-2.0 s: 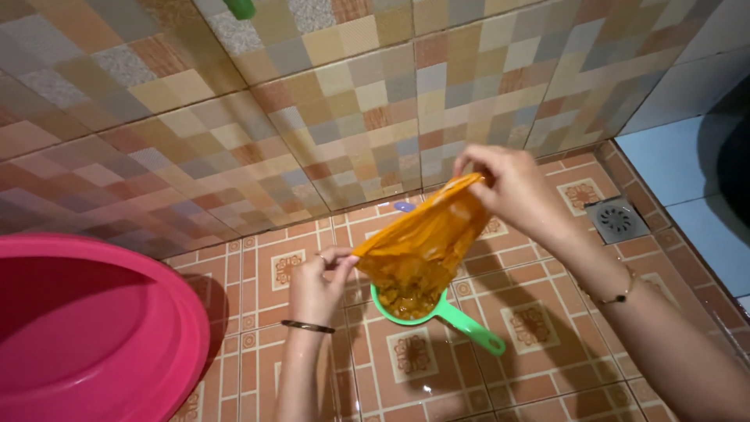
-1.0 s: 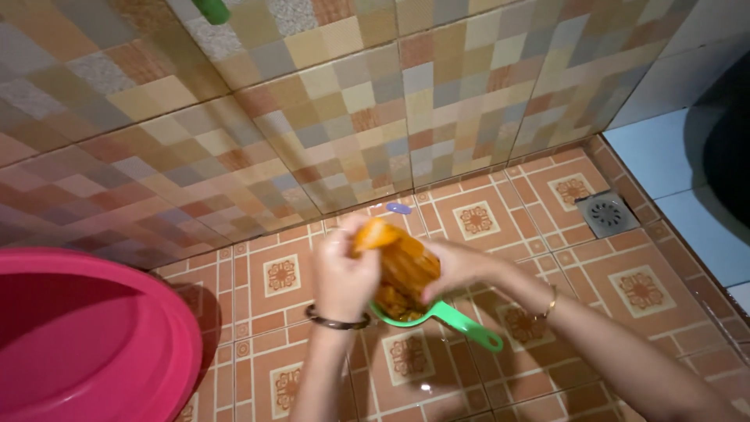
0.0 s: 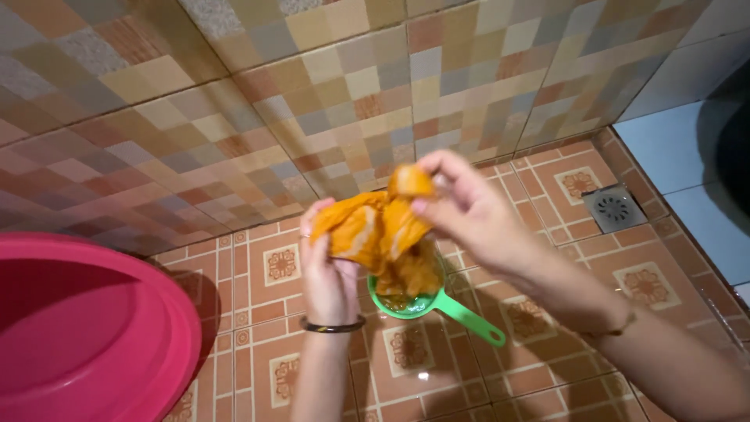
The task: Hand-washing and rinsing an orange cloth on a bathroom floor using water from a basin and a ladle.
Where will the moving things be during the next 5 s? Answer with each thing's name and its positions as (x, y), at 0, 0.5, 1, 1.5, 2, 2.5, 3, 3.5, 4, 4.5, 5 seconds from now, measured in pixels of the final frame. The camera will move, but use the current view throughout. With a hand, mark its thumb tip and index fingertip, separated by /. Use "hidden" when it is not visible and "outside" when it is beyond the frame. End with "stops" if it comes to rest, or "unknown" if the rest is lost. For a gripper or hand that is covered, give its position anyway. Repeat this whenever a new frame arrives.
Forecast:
orange cloth: (384, 234) (402, 280) (395, 272) (404, 276) (416, 296) (397, 219) (401, 290) (410, 275) (427, 285) (405, 280) (398, 214)
left hand: (326, 228)/(330, 202) (393, 275)/(392, 271) (403, 272)/(401, 275) (406, 272)/(408, 265) (397, 271)/(400, 279) (325, 186)/(335, 179) (376, 267)/(376, 266) (422, 304)/(415, 287) (417, 282)/(410, 275) (410, 289)/(409, 278) (326, 162)/(332, 169)
right hand: (419, 203)/(415, 179) (424, 296)/(424, 293) (403, 285)/(401, 283) (418, 282)/(421, 284) (422, 277)/(421, 275) (456, 130)/(441, 101) (400, 263)/(393, 260) (414, 294)/(415, 290) (432, 272)/(430, 267) (419, 283)/(409, 284) (453, 131)/(450, 133)

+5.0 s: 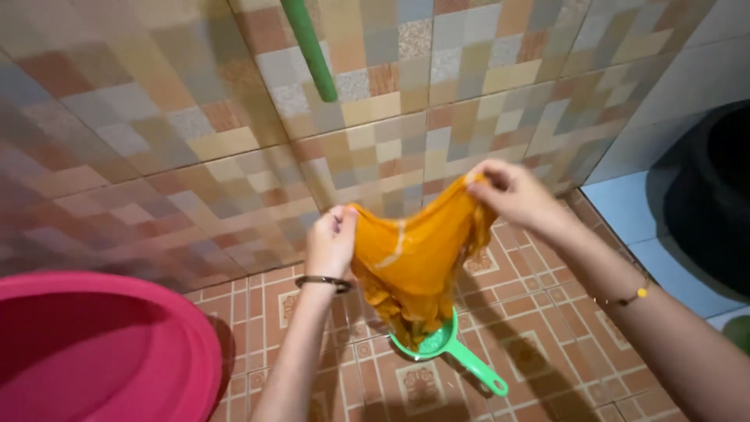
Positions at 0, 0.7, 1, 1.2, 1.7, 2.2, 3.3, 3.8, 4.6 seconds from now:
orange cloth: (416, 258) (388, 261) (366, 218) (377, 188) (301, 271) (284, 329) (314, 349) stops
left hand: (351, 211)/(354, 218) (369, 231)/(350, 185) (405, 283)/(401, 266) (316, 209)/(328, 202) (290, 262)/(289, 232) (250, 315)/(256, 308) unknown
right hand: (465, 188)/(462, 189) (382, 219)/(388, 207) (344, 159)/(355, 136) (432, 127)/(446, 80) (293, 337)/(332, 270) (303, 337)/(317, 318) (331, 370)/(339, 329) (319, 373)/(313, 337) (313, 374)/(325, 332)

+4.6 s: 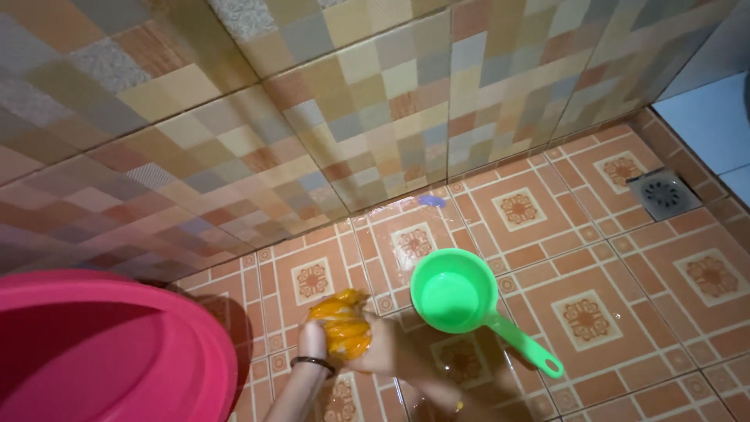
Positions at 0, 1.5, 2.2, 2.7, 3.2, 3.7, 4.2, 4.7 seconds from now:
orange cloth: (341, 325) (337, 356) (354, 344) (471, 276) (640, 223) (587, 235) (535, 273) (456, 329)
green plastic ladle: (459, 294) (459, 294) (535, 216) (691, 131) outside outside outside (511, 275)
left hand: (328, 308)/(346, 296) (305, 306)/(319, 318) (320, 290)/(330, 302) (444, 237)/(460, 232) (620, 219)/(605, 198) (569, 237)/(557, 215) unknown
right hand: (346, 356)/(355, 309) (494, 313)/(499, 321) (586, 280)/(576, 247) outside outside outside outside (576, 304)/(550, 295)

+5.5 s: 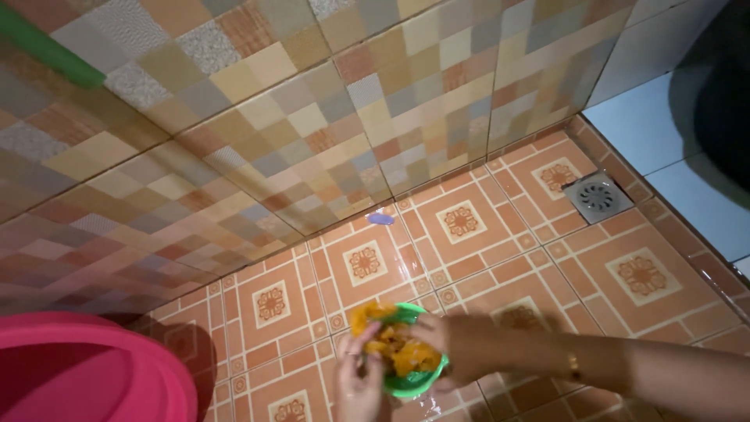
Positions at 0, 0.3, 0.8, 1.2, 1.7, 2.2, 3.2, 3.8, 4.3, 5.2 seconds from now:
orange cloth: (396, 342) (371, 332) (366, 332) (377, 335) (387, 328) (392, 335) (389, 299) (385, 293) (390, 276) (380, 291)
green plastic ladle: (410, 354) (410, 354) (410, 354) (410, 354) (410, 354) (406, 349) (393, 300) (395, 290) (399, 283) (398, 282)
left hand: (378, 356)/(378, 326) (325, 344)/(323, 320) (326, 331)/(332, 304) (398, 335)/(392, 329) (419, 326)/(418, 323) (377, 330)/(367, 323) (368, 298)/(362, 293) (372, 299)/(361, 285) (369, 292)/(362, 287) (367, 291)/(361, 286)
right hand: (437, 387)/(408, 334) (411, 336)/(413, 322) (400, 325)/(395, 313) (422, 347)/(410, 334) (426, 328)/(414, 320) (381, 299)/(370, 292) (374, 276)/(370, 270) (363, 262)/(367, 254) (398, 293)/(403, 289) (374, 285)/(373, 278)

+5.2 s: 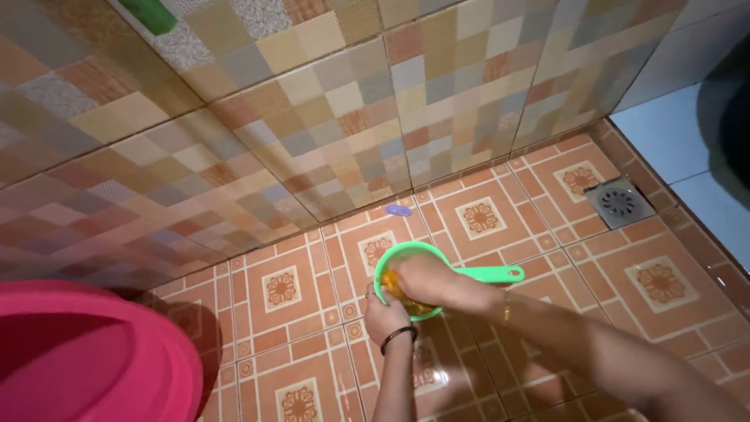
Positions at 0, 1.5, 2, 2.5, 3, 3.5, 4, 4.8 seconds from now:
orange cloth: (398, 288) (410, 267) (396, 277) (337, 246) (348, 240) (388, 241) (468, 201) (412, 221)
green plastic ladle: (418, 280) (409, 316) stops
left hand: (382, 288)/(375, 283) (381, 259)/(380, 249) (398, 248)/(392, 226) (262, 218)/(297, 198) (164, 201)/(199, 186) (375, 198)/(394, 190) (417, 271)/(406, 251) (271, 184)/(270, 181)
right hand: (393, 282)/(391, 275) (446, 193)/(450, 203) (386, 248)/(357, 225) (418, 304)/(417, 286) (482, 181)/(483, 173) (387, 280)/(377, 225) (515, 87)/(495, 65) (561, 153)/(560, 129)

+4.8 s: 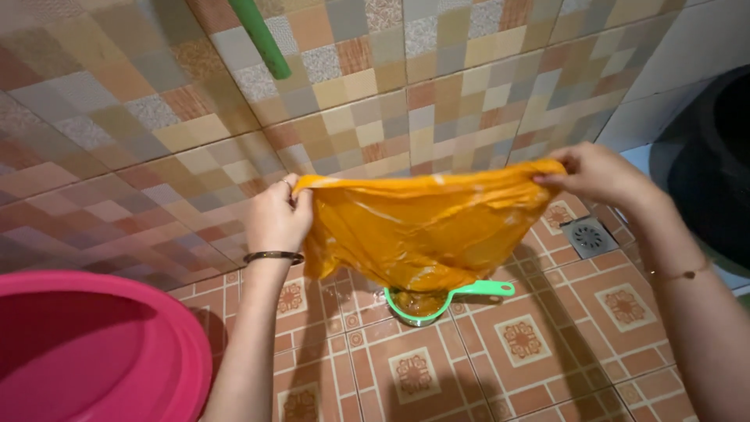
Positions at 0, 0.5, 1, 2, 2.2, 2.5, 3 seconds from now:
orange cloth: (420, 229) (404, 128) (418, 268) (418, 262) (415, 237) (395, 178) (401, 215)
left hand: (309, 190)/(306, 188) outside (395, 228)/(392, 230) (406, 221)/(396, 231) (406, 195)/(386, 185) (435, 245)/(418, 224) (379, 204)/(352, 170)
right hand: (537, 181)/(537, 164) outside (436, 250)/(435, 234) (418, 252)/(418, 225) (405, 204)/(420, 188) (369, 95)/(396, 84) (495, 215)/(503, 227)

